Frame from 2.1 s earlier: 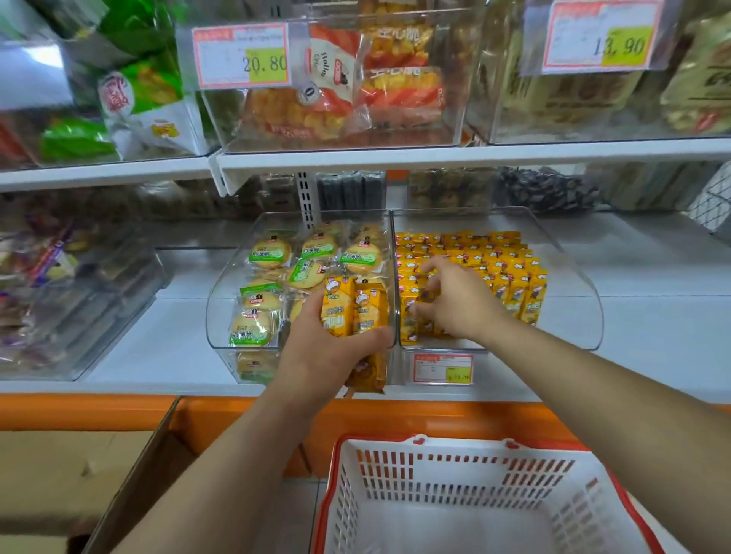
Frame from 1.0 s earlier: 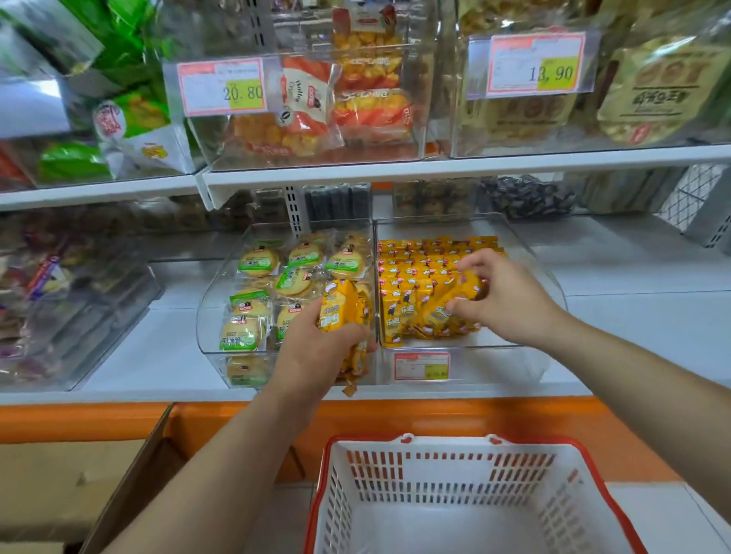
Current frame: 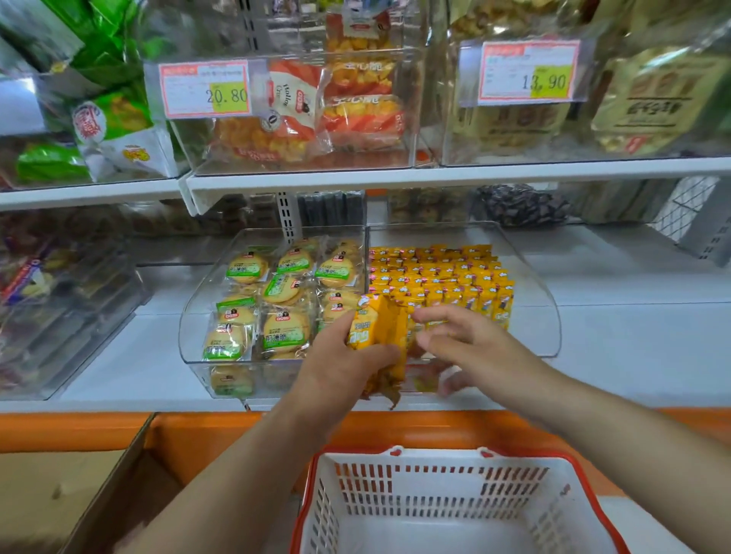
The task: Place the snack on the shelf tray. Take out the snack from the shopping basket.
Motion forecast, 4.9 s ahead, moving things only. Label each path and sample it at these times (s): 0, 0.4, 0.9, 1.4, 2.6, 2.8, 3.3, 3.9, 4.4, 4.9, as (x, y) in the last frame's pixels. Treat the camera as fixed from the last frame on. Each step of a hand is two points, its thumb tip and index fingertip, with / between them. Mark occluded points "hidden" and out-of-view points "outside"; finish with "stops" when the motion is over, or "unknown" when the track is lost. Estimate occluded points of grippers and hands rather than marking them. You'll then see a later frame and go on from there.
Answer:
yellow snack packet: (394, 343) (445, 353) (442, 349) (442, 339) hidden hidden hidden (421, 328) stops
yellow snack packet: (368, 334) (403, 349) (371, 335) (353, 328) (414, 338) (421, 341) (445, 340) (437, 327) stops
left hand: (401, 346)/(397, 331) (438, 363)/(440, 350) (410, 337)/(405, 326) (387, 325)/(358, 315) (436, 368)/(431, 312) (431, 352)/(416, 306) (460, 338)/(446, 308) (400, 363)/(368, 330) (397, 350)/(361, 311) (432, 553)/(421, 533)
right hand: (412, 333)/(407, 314) (438, 344)/(436, 304) (445, 322)/(441, 330) (438, 343)/(441, 300) (447, 318)/(435, 281) (446, 347)/(450, 320) (449, 325)/(441, 297) (436, 317)/(436, 301) (444, 321)/(451, 295) (506, 529)/(504, 525)

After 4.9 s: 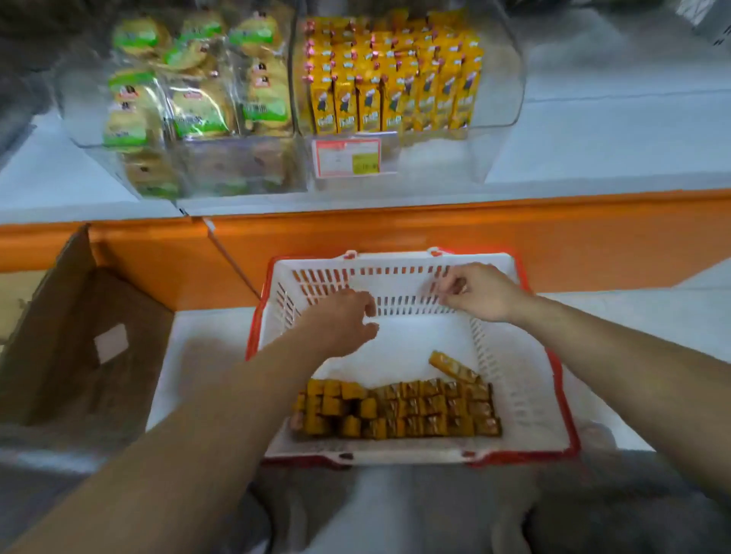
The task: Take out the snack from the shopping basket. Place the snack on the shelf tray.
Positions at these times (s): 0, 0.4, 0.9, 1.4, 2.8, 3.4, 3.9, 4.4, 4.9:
yellow snack packet: (453, 367) (446, 364) (434, 359) (426, 374) (454, 145) (439, 34) (410, 99) (410, 93) (411, 86)
yellow snack packet: hidden hidden hidden hidden (379, 147) (321, 107) (327, 107) (367, 120) (415, 91)
yellow snack packet: hidden hidden hidden hidden (328, 163) (282, 121) (291, 118) (330, 132) (319, 121)
left hand: (377, 323)/(370, 312) (407, 387)/(405, 377) (397, 402)/(408, 381) (405, 398)/(409, 379) (388, 151)/(370, 112) (333, 107)/(311, 67) (337, 95)/(307, 58) (380, 114)/(357, 74) (369, 90)/(341, 85)
right hand: (445, 303)/(443, 300) (433, 357)/(447, 362) (423, 348)/(438, 361) (430, 389)/(421, 367) (411, 174)/(410, 138) (432, 37)/outside (406, 106)/(420, 66) (396, 55)/(385, 25) (430, 52)/(431, 29)

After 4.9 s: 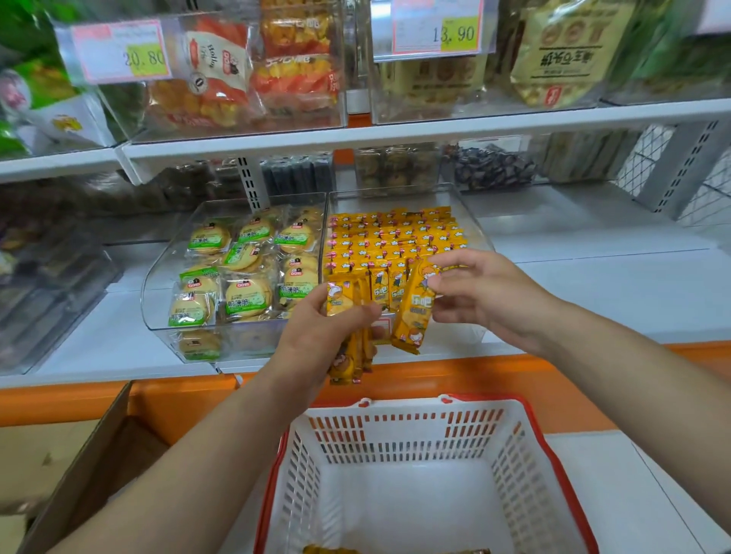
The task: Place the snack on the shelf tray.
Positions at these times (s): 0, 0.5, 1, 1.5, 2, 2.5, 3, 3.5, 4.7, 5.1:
yellow snack packet: (416, 305) (434, 275) (433, 280) stops
yellow snack packet: (345, 326) (336, 322) (337, 321) (388, 333) (420, 322) (418, 345) (456, 267) (455, 281) (458, 288) (458, 288)
yellow snack packet: (363, 331) (357, 321) (357, 328) (368, 339) (364, 344) (355, 331) (370, 318) (370, 313) (414, 322) (459, 317)
left hand: (382, 310)/(361, 294) (371, 302)/(352, 284) (370, 305)/(360, 291) (405, 317)/(400, 307) (404, 315)/(402, 298) (397, 305)/(379, 292) (391, 299)/(386, 290) (387, 292)/(381, 279) (424, 306)/(398, 285) (470, 307)/(469, 281)
right hand: (425, 282)/(424, 262) (434, 265)/(435, 248) (432, 275)/(433, 257) (412, 303)/(406, 287) (431, 296)/(428, 276) (404, 324)/(420, 331) (459, 274)/(464, 247) (467, 262)/(455, 250) (436, 328)/(440, 329) (466, 296)/(461, 270)

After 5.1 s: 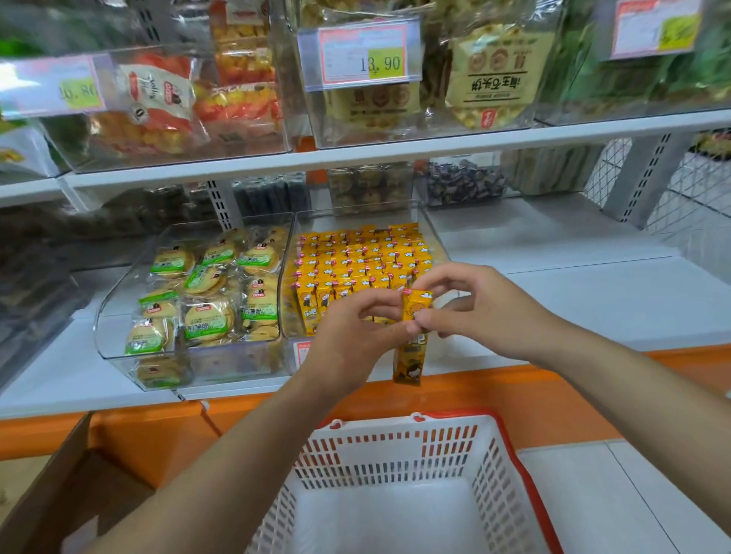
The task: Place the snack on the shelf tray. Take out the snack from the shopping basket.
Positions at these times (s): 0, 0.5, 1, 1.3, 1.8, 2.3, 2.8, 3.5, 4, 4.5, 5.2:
yellow snack packet: (412, 336) (440, 269) (409, 272) (409, 293) (407, 297) stops
yellow snack packet: hidden hidden hidden hidden hidden hidden hidden outside outside outside (385, 477)
yellow snack packet: hidden hidden hidden hidden hidden hidden hidden outside outside (388, 550) (358, 474)
left hand: (419, 327)/(414, 301) (406, 291)/(399, 266) (393, 289)/(386, 272) (395, 288)/(386, 272) (383, 316)/(379, 313) (344, 533)/(337, 513) outside outside (393, 551)/(396, 540) outside/(390, 546) (380, 479)/(371, 479)
right hand: (413, 315)/(409, 289) (448, 265)/(443, 245) (402, 269)/(399, 247) (404, 281)/(402, 271) (408, 311)/(409, 298) (393, 523)/(394, 514) outside outside outside (408, 547)/(404, 541) (388, 478)/(379, 476)

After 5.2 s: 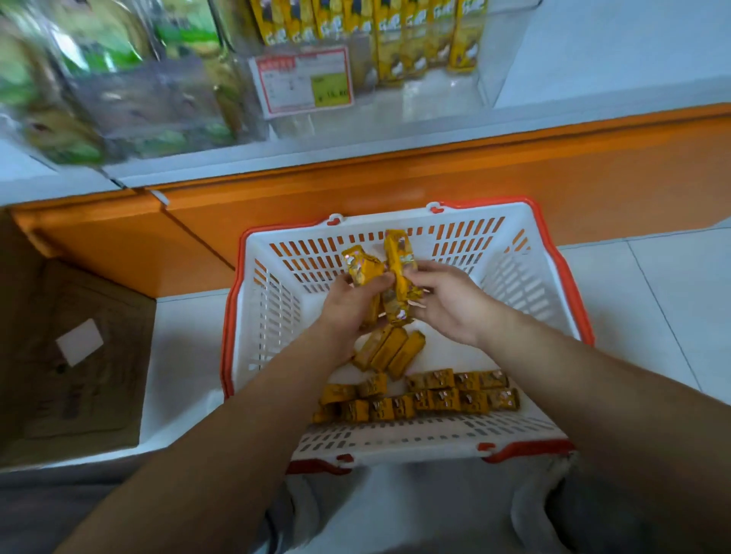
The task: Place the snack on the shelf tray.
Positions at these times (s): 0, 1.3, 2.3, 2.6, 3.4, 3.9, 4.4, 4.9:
yellow snack packet: (395, 304) outside outside outside outside outside outside outside
yellow snack packet: (365, 272) outside outside outside outside outside outside outside
yellow snack packet: hidden (236, 45) (249, 49) (249, 28) (260, 57) (257, 76) (309, 67) (277, 49)
left hand: (390, 275)/(379, 277) outside outside outside outside/(308, 12) (307, 23)/(310, 35) (370, 15)/outside outside
right hand: (401, 272)/(389, 271) outside outside (347, 19)/outside outside (452, 6)/outside outside (352, 25)/(359, 3)

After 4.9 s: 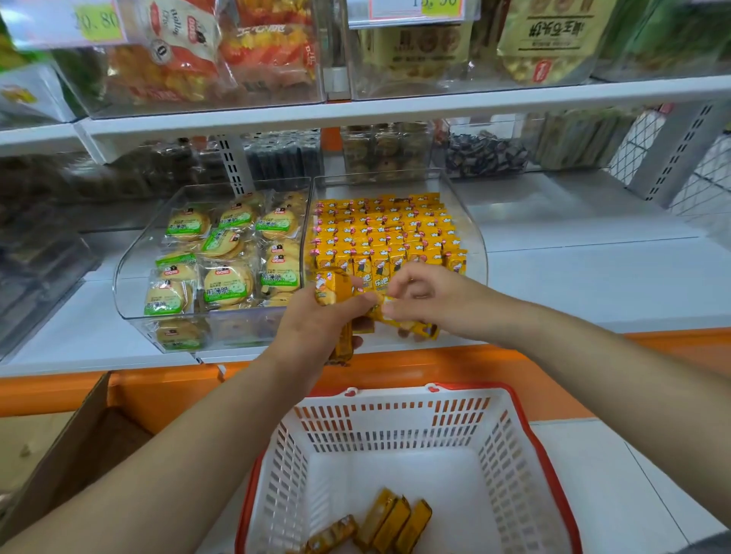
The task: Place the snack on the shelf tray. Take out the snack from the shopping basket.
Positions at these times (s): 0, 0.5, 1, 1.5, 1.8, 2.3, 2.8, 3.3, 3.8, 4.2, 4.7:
yellow snack packet: (402, 316) (429, 235) (413, 274) (415, 298) (415, 298) (415, 298) (415, 298) (415, 298) (415, 298) (415, 298) hidden
yellow snack packet: (336, 314) (339, 322) (333, 324) (343, 316) (372, 314) (386, 288) (389, 283) (400, 286) (398, 296) (398, 296) hidden
yellow snack packet: (330, 535) (330, 535) (330, 535) (330, 535) (330, 535) (330, 535) (330, 535) (330, 535) (330, 535) (330, 535) (344, 530)
left hand: (372, 294)/(368, 286) (359, 312)/(354, 307) (346, 305)/(340, 295) (353, 299)/(358, 297) (385, 307)/(377, 290) (392, 300)/(370, 274) (386, 274)/(376, 250) (359, 311)/(364, 295) (364, 323)/(366, 296) (360, 475)/(354, 466) (339, 552)/(337, 518)
right hand: (379, 314)/(383, 300) (426, 234)/(413, 191) (413, 269)/(413, 245) (401, 251)/(402, 236) (381, 270)/(376, 271) (413, 283)/(412, 269) (382, 259)/(375, 236) (398, 279)/(397, 259) (404, 295)/(405, 282) (422, 461)/(423, 455) (390, 512)/(413, 510)

